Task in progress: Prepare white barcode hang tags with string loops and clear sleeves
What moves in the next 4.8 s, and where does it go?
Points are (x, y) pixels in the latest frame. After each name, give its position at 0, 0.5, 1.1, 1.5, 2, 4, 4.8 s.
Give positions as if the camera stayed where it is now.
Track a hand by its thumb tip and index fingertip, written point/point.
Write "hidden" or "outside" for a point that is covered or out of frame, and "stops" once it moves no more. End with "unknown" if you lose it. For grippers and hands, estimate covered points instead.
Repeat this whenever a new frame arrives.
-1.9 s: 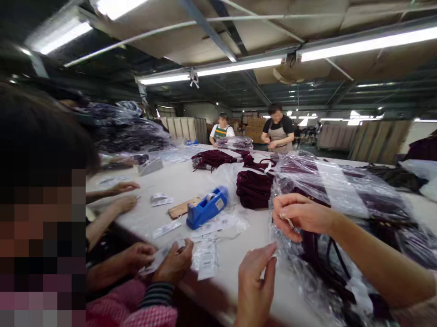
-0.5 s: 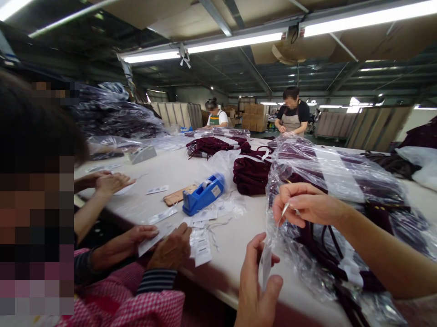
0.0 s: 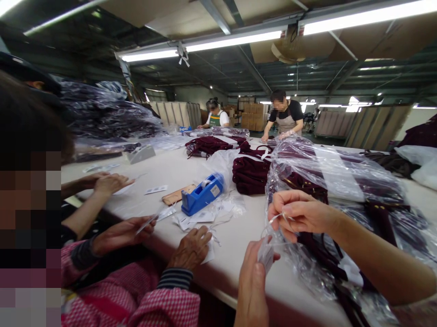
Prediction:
white barcode hang tags with string loop: (266, 255) (267, 256) (264, 262) (262, 259) (252, 265) (195, 297) (204, 257)
left hand: (258, 260)/(271, 241) (263, 268)/(267, 244) (267, 277)/(268, 254) (272, 278)/(264, 253) (261, 274)/(251, 245) unknown
right hand: (282, 212)/(284, 217) (281, 220)/(286, 224) (277, 216)/(281, 222) (269, 220)/(275, 224) (269, 214)/(277, 218) (220, 233)/(220, 240) (244, 260)/(236, 249)

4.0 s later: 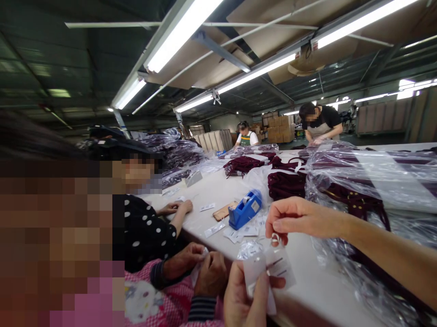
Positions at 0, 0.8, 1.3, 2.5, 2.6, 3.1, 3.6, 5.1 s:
white barcode hang tags with string loop: (263, 272) (260, 253) (271, 263) (275, 254) (277, 257) (286, 259) (289, 275) (298, 275)
right hand: (273, 230)/(274, 236) (294, 259)/(286, 247) (288, 251)/(283, 247) (318, 268)/(294, 266) (314, 269)/(285, 250) (307, 256)/(299, 259) (327, 252)/(315, 261) (317, 270)/(321, 277)

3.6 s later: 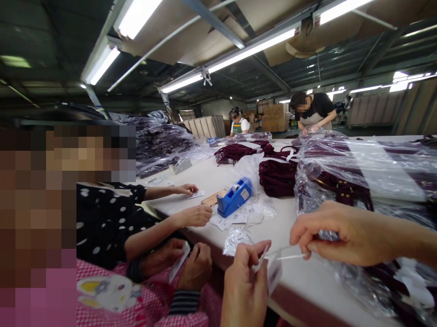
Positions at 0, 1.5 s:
white barcode hang tags with string loop: (272, 269) (281, 267)
left hand: (263, 259)/(260, 268) (286, 261)/(286, 253)
right hand: (313, 246)/(300, 255) (301, 262)/(305, 268)

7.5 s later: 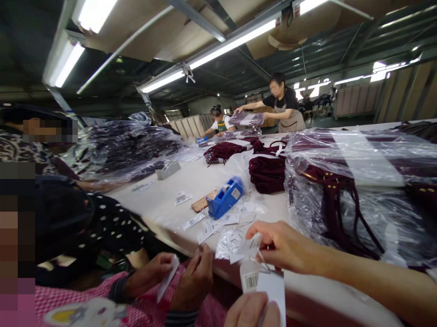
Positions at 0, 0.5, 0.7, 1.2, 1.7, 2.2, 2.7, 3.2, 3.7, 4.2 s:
white barcode hang tags with string loop: (263, 286) (260, 302) (265, 306) (263, 315) (245, 263) (243, 292) (266, 251) (270, 236) (260, 234) (258, 238)
right hand: (260, 260)/(249, 247) (265, 273)/(257, 271) (266, 277)/(254, 279) (262, 267)/(256, 267) (267, 241)/(224, 259) (260, 230)/(240, 243) (266, 223)/(258, 224) (277, 206)/(264, 209) (274, 206)/(260, 209) (269, 206)/(265, 200)

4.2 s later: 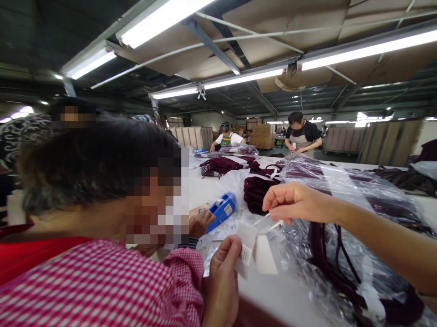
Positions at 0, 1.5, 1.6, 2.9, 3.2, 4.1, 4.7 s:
white barcode hang tags with string loop: (256, 249) (281, 273) (282, 273) (264, 273) (270, 281) (264, 269) (263, 278)
left hand: (241, 240)/(240, 242) (266, 250)/(272, 245) (267, 250)/(278, 251) (258, 254)/(268, 247) (262, 267)/(267, 273) (261, 268)/(263, 271) (252, 276)/(256, 261)
right hand: (271, 219)/(267, 214) (295, 213)/(289, 210) (297, 213)/(291, 209) (286, 216)/(282, 213) (278, 215)/(273, 212) (267, 271)/(265, 272) (278, 273)/(271, 276)

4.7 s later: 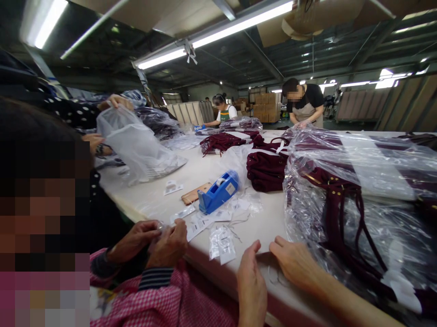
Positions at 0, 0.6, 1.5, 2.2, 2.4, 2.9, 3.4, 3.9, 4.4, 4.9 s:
white barcode hang tags with string loop: (266, 259) (281, 220) (292, 207) (293, 211) (290, 212) (293, 233) (302, 248) (298, 269) (294, 270) (295, 271)
small clear plastic sleeve: hidden (253, 207) (257, 220) (267, 233) (267, 237) (275, 265) (282, 291) (279, 296) (279, 295) (277, 299)
left hand: (255, 259)/(258, 243) (263, 214)/(263, 203) (264, 230)/(271, 230) (267, 233)/(266, 228) (264, 232)/(269, 234) (271, 264)/(277, 261) (274, 290)/(281, 287) (273, 297)/(278, 291) (274, 298)/(278, 288) (272, 292)/(275, 277)
right hand: (283, 254)/(275, 256) (286, 227)/(288, 238) (296, 213)/(292, 220) (297, 218)/(295, 227) (295, 221)/(293, 228) (305, 244)/(302, 251) (315, 250)/(322, 259) (312, 271)/(332, 284) (306, 271)/(323, 283) (311, 267)/(324, 283)

